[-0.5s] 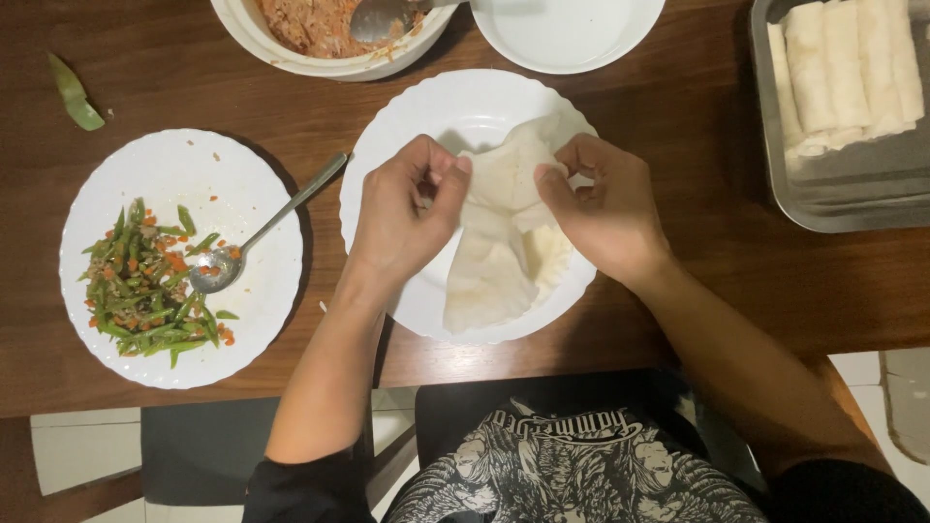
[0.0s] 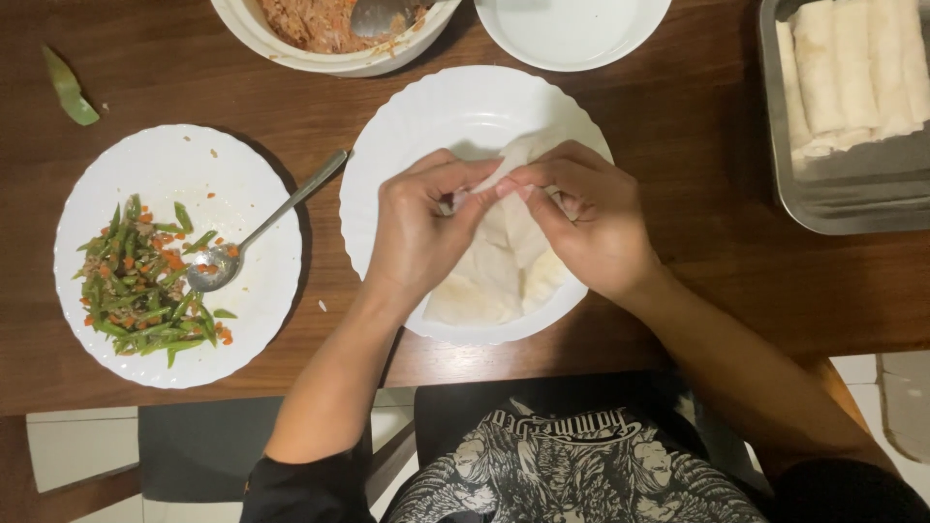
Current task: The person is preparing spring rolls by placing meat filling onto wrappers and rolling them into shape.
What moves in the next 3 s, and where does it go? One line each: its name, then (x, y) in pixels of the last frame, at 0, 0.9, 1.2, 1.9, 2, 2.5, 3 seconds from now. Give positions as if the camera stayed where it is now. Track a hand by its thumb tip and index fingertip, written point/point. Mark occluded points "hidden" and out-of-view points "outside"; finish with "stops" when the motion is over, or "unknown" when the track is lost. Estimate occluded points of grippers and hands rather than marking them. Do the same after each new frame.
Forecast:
thin white spring roll wrapper: (501, 240) (539, 235) (519, 233) (533, 243) (543, 241) (564, 260) (569, 281)
left hand: (513, 189)/(508, 167) (534, 227)/(506, 250) (477, 178)/(461, 216) (532, 141)/(517, 152) (536, 150)/(503, 175) (499, 192)/(506, 225) (545, 233)/(508, 267)
right hand: (519, 183)/(509, 181) (527, 211)/(537, 188) (564, 177)/(582, 211) (558, 187)/(560, 179) (572, 187)/(540, 194) (612, 223)/(610, 211) (578, 224)/(590, 225)

